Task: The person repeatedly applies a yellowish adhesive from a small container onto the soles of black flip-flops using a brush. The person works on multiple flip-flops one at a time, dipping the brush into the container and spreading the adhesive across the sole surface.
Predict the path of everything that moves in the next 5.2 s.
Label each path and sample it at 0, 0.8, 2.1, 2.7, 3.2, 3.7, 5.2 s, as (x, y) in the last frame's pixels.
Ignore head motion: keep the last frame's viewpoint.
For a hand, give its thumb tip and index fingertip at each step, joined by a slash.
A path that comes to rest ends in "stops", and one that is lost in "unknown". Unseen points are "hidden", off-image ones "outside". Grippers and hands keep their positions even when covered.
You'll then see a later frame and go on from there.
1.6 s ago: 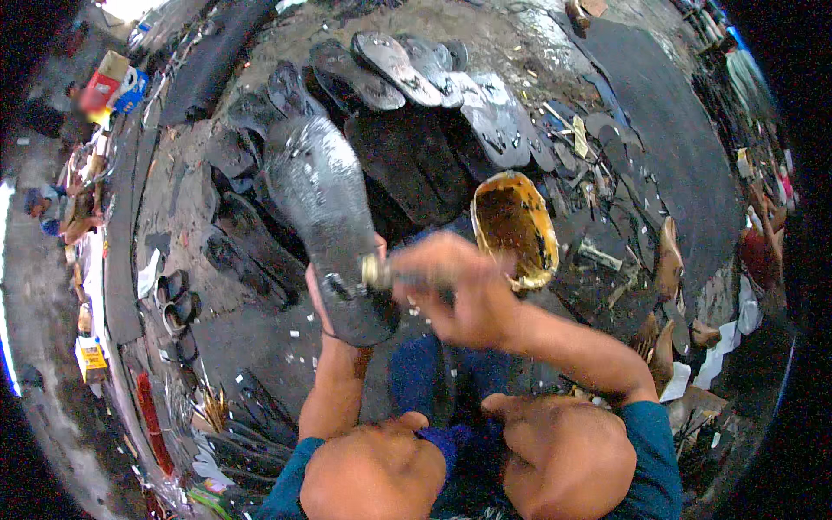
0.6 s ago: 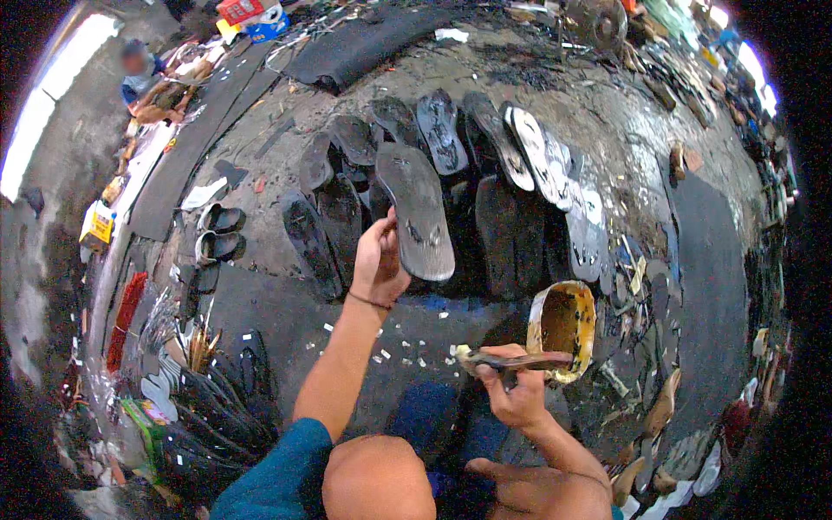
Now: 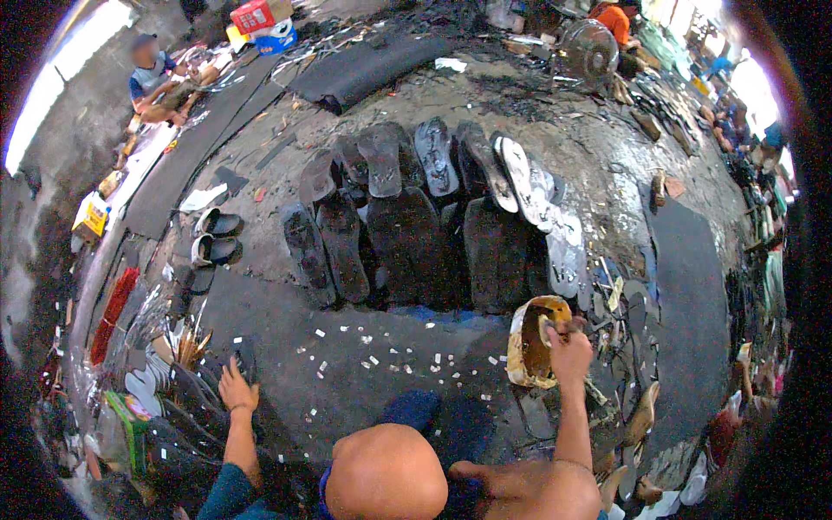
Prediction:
wooden-handled glue brush: (562, 330) (571, 353) (524, 270) (582, 328) (498, 294) (450, 405) (517, 365)
black flip-flop: (242, 367) (415, 375) (446, 323) (383, 362) (467, 293) (442, 271) (425, 145)
left hand: (259, 379)/(235, 358) (420, 389)/(431, 363) (390, 289)/(421, 284) (343, 363)/(369, 365) (427, 289)/(459, 296) (407, 274)/(440, 276) (405, 162)/(419, 161)
right hand: (554, 333)/(565, 333) (582, 353)/(568, 345) (496, 290)/(501, 277) (561, 334)/(569, 331) (474, 321)/(477, 306) (454, 385)/(446, 361) (498, 368)/(501, 360)

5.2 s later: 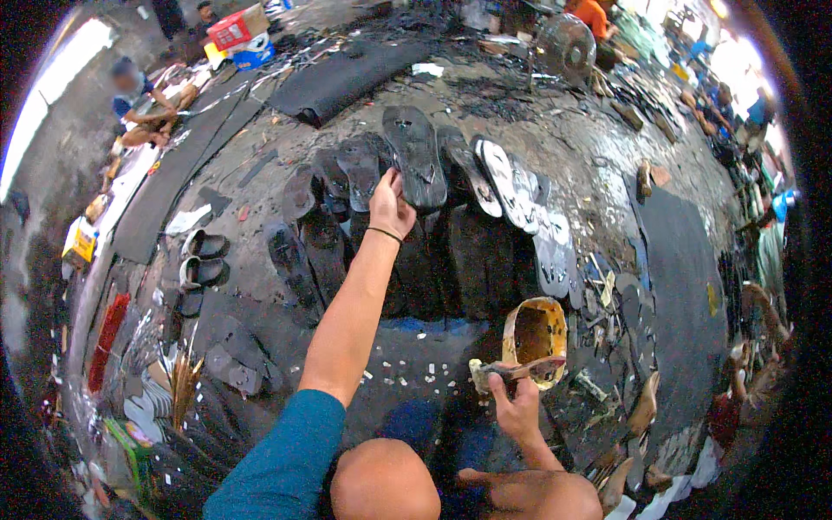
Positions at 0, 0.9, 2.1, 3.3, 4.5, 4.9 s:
wooden-handled glue brush: (517, 370) (557, 389) (507, 276) (557, 326) (444, 386) (436, 429)
black flip-flop: (251, 351) (369, 400) (419, 353) (353, 385) (393, 278) (418, 288)
left hand: (395, 174)/(409, 173) (371, 403)/(358, 388) (400, 319)/(425, 315) (319, 395)/(338, 393) (383, 282)/(402, 286) (388, 298)/(411, 302)
right hand: (498, 375)/(501, 367) (553, 397)/(564, 387) (487, 292)/(490, 277) (543, 326)/(552, 323) (433, 393)/(429, 372) (438, 413)/(424, 399)

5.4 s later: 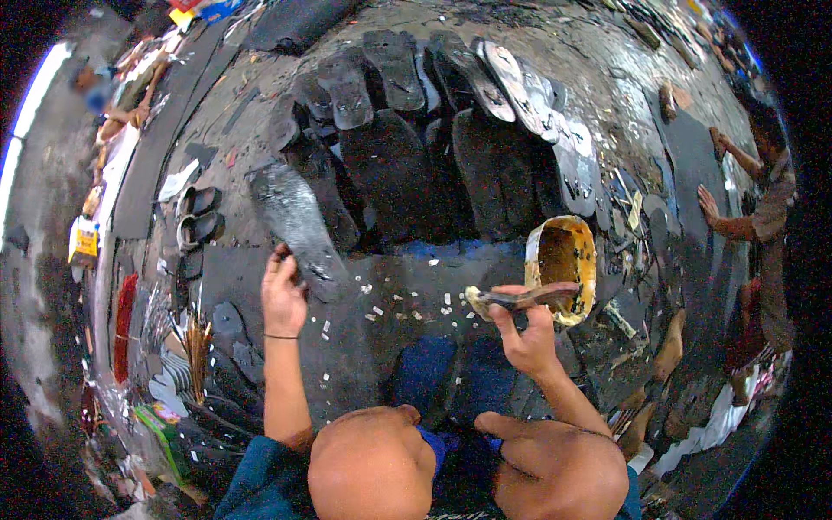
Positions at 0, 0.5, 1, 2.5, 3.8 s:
wooden-handled glue brush: (523, 298) (602, 283) (595, 291) (514, 183) (542, 281)
black flip-flop: (296, 231) (288, 209) stops
black flip-flop: (235, 341) (235, 341) (391, 324) (439, 303) (438, 246)
left hand: (286, 260)/(287, 242) (270, 306)/(245, 293) (369, 342)/(367, 325) (413, 243)/(438, 230) (408, 247)/(440, 250)
right hand: (494, 307)/(496, 293) (593, 279)/(592, 276) (579, 302)/(591, 298) (494, 208)/(498, 191) (509, 306)/(508, 281)

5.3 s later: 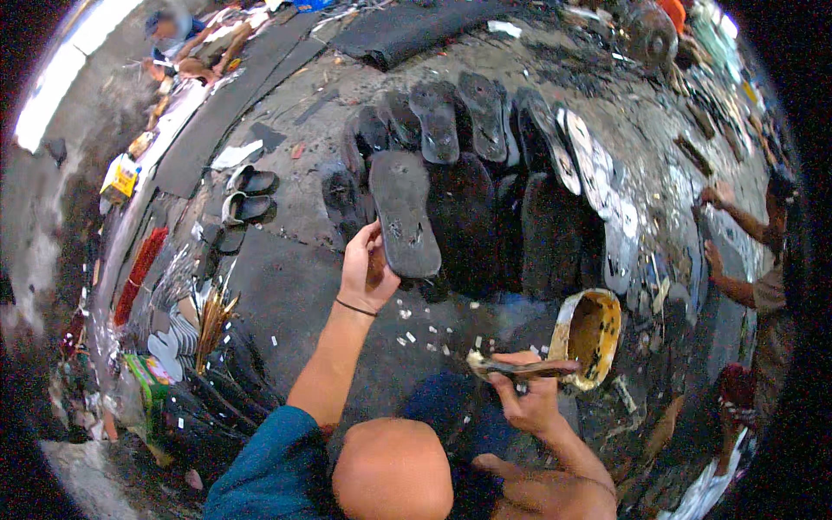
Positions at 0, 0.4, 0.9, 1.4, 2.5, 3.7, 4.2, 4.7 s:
wooden-handled glue brush: (523, 369) (546, 363) (584, 360) (602, 365) (618, 348) (612, 315) (628, 309) (591, 256)
black flip-flop: (404, 214) (369, 130) stops
black flip-flop: hidden hidden hidden hidden hidden (424, 367) (475, 322) (467, 320)
left hand: (378, 221)/(398, 213) (311, 167)/(326, 153) (223, 281)/(227, 262) (342, 337)/(330, 333) (223, 411)/(189, 408) (445, 382)/(448, 355) (468, 277)/(492, 276) (461, 275)/(488, 272)
right hand: (492, 377)/(494, 361) (520, 371)/(526, 358) (560, 362)/(562, 352) (585, 361)/(586, 354) (595, 348)/(596, 348) (598, 316)/(611, 320) (621, 309)/(612, 296) (564, 274)/(573, 260)

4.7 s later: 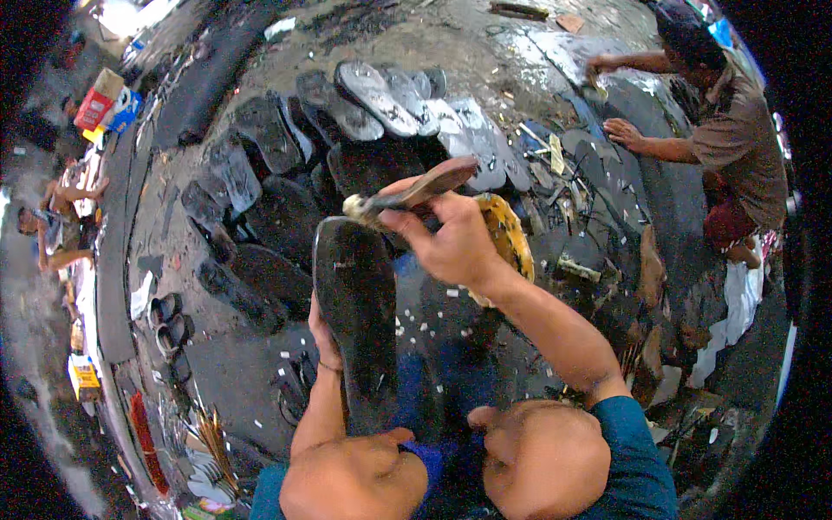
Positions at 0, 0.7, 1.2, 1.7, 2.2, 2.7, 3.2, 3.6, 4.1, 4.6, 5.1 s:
wooden-handled glue brush: (410, 191) (394, 237) (518, 215) (455, 255) (414, 255) (376, 264) (377, 352) (401, 376) (508, 257) (546, 276) (521, 242)
black flip-flop: (358, 316) (352, 314) (338, 349) (351, 265) (327, 259) (376, 256) (367, 245) (274, 277) (206, 314) (213, 314) (213, 314)
black flip-flop: (316, 370) (316, 370) (316, 370) (316, 370) (316, 370) (316, 370) (316, 370) (316, 370) (316, 370) (322, 393) (419, 319)
left hand: (324, 283)/(349, 263) (309, 291)/(343, 267) (329, 367)/(357, 360) (338, 274)/(364, 266) (313, 279)/(338, 263) (353, 267)/(385, 260) (345, 253)/(376, 246) (257, 282)/(268, 271) (234, 368)/(229, 372) (308, 413)/(301, 405) (432, 332)/(428, 303)
right hand: (392, 227)/(393, 208) (386, 258)/(376, 242) (496, 223)/(508, 225) (427, 293)/(422, 274) (391, 278)/(380, 254) (376, 284)/(344, 267) (378, 333)/(345, 324) (398, 386)/(372, 376) (483, 267)/(476, 258) (537, 293)/(552, 285) (525, 235)/(505, 231)

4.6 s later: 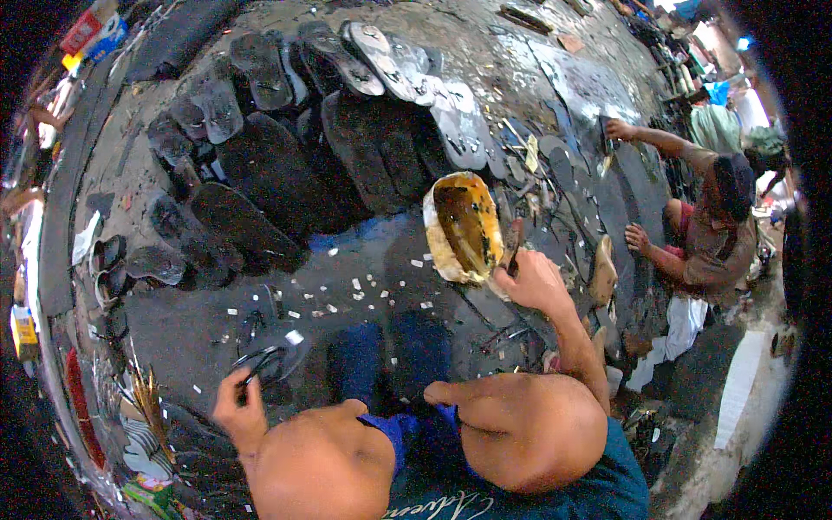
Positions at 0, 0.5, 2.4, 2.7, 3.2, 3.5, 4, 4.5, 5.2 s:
wooden-handled glue brush: (510, 256) (503, 214) (486, 198) (520, 248) (379, 310) (370, 321) (355, 363) (404, 267) (495, 219)
black flip-flop: (266, 360) (372, 287) (288, 331) (293, 282) (296, 205) (282, 204) (323, 199) (213, 219) hidden
black flip-flop: (239, 358) (239, 358) (239, 358) (239, 358) (239, 358) (239, 358) (239, 358) (239, 358) (258, 325)
left hand: (253, 382)/(245, 373) (388, 301)/(385, 272) (273, 336)/(296, 326) (276, 285)/(304, 277) (275, 214)/(313, 206) (270, 214)/(296, 202) (295, 204)/(329, 196) (188, 236)/(194, 218) (277, 346)/(233, 324)
right hand: (500, 271)/(514, 266) (509, 208)/(488, 202) (474, 204)/(484, 199) (499, 269)/(494, 259) (374, 316)/(350, 288) (362, 324)/(345, 304) (353, 340)/(329, 327) (372, 290)/(372, 272) (485, 218)/(485, 206)

